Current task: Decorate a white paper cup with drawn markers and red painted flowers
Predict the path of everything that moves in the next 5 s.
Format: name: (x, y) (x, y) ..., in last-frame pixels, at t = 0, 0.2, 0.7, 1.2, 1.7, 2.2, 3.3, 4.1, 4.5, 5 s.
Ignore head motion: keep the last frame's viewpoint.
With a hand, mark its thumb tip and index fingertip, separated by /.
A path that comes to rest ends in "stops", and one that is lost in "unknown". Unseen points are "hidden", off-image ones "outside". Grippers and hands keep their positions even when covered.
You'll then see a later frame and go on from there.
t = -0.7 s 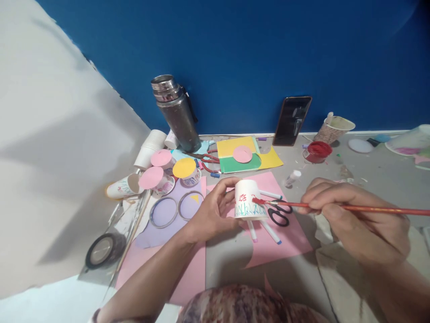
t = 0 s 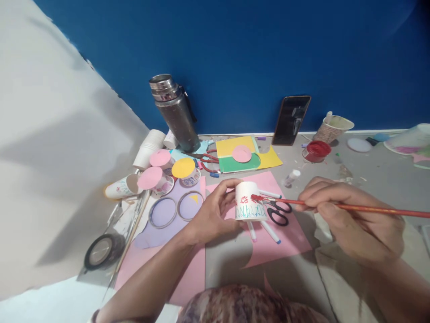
long red paintbrush: (345, 206) (345, 207) (351, 206) (355, 207) (356, 206) (356, 206) (352, 195) (317, 218) (342, 203) (337, 212)
right hand: (316, 205)/(307, 209) (315, 205)/(306, 209) (324, 204)/(313, 207) (324, 206)/(316, 210) (330, 204)/(319, 208) (330, 204)/(319, 208) (322, 184)/(305, 182) (277, 211)/(270, 184) (331, 201)/(306, 196) (315, 209)/(304, 219)

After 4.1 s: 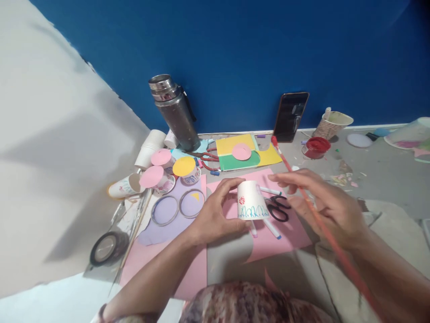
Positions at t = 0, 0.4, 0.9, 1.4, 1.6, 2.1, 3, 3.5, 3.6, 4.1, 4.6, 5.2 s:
long red paintbrush: (313, 210) (336, 194) (331, 203) (333, 201) (334, 200) (337, 199) (332, 203) (330, 204) (331, 204) (338, 203) (335, 203) (343, 199)
left hand: (256, 228)/(249, 183) (252, 219)/(242, 180) (252, 222)/(244, 183) (254, 224)/(245, 183) (252, 225)/(246, 185) (252, 225)/(244, 183) (255, 227)/(246, 185) (255, 228)/(247, 187) stops
right hand: (275, 205)/(267, 179) (326, 193)/(301, 188) (311, 201)/(299, 211) (308, 198)/(298, 211) (309, 199)/(299, 210) (316, 193)/(305, 209) (309, 199)/(298, 210) (306, 202)/(297, 216) (308, 201)/(298, 214) (314, 199)/(305, 213) (309, 200)/(301, 213) (320, 196)/(309, 206)

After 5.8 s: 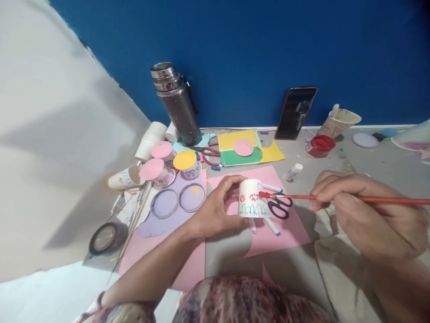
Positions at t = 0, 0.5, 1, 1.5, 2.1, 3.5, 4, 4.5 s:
long red paintbrush: (356, 199) (355, 200) (348, 204) (358, 198) (366, 195) hidden (366, 198) (366, 197)
left hand: (259, 229)/(249, 182) (258, 226)/(250, 183) (259, 227)/(252, 184) (258, 225)/(251, 181) (255, 221)/(251, 181) (258, 219)/(247, 180) (254, 221)/(249, 181) (254, 221)/(249, 182)
right hand: (332, 196)/(321, 208) (330, 195)/(319, 209) (318, 197)/(310, 212) (335, 195)/(322, 207) (341, 192)/(327, 202) unknown

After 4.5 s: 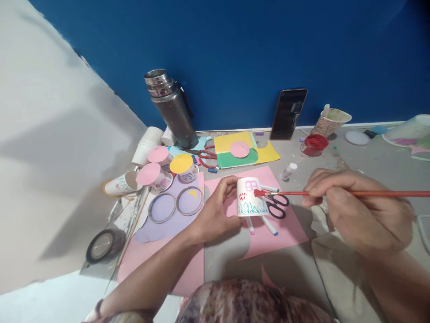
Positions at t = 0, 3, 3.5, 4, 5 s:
long red paintbrush: (349, 194) (352, 196) (353, 194) (355, 192) (358, 193)
left hand: (249, 222)/(243, 183) (249, 221)/(244, 186) (258, 225)/(246, 187) (257, 228)/(246, 186) (253, 227)/(244, 185)

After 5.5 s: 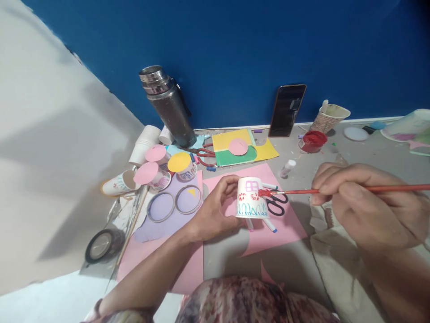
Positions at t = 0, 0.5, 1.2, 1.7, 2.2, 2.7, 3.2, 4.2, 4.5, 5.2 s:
white paper cup with marker drawings and red flowers: (251, 197) (253, 199) (252, 200) (249, 194) (252, 194) (255, 199) (254, 194) (239, 188) stops
long red paintbrush: (357, 189) (356, 193) (361, 188) (334, 187) (290, 204) (286, 205) (295, 205) (349, 168) (346, 173) (353, 175)
left hand: (252, 226)/(245, 184) (256, 228)/(248, 185) (254, 228)/(247, 186) (253, 223)/(243, 180) (254, 223)/(241, 174) (243, 217)/(246, 176) (252, 222)/(243, 178) (235, 213)/(239, 172) stops
right hand: (333, 184)/(323, 199) (332, 188)/(321, 203) (341, 182)/(331, 193) (295, 186)/(286, 167) (258, 222)/(255, 169) (257, 230)/(251, 177) (261, 224)/(257, 166) (331, 166)/(315, 171) (329, 172)/(314, 178) (328, 175)/(316, 182)

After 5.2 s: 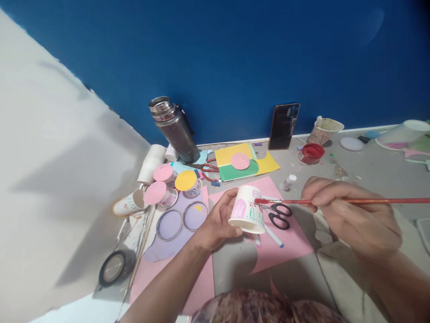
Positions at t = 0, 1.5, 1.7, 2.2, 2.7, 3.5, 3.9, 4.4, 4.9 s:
white paper cup with marker drawings and red flowers: (247, 209) (250, 213) stops
long red paintbrush: (347, 201) (344, 194) (346, 195) (351, 194) (351, 195) (353, 198) (353, 197) (357, 201) (357, 200)
left hand: (246, 237)/(245, 192) (249, 240)/(248, 196) (249, 239)/(248, 196) (250, 239)/(248, 194) (249, 240)/(248, 194) (249, 243)/(249, 196) stops
right hand: (326, 199)/(315, 207) (326, 193)/(314, 201) (326, 193)/(314, 201) (331, 193)/(319, 201) (330, 194)/(321, 204) (331, 195)/(320, 203) (333, 196)/(322, 205) (339, 201)/(325, 212) (340, 201)/(327, 211)

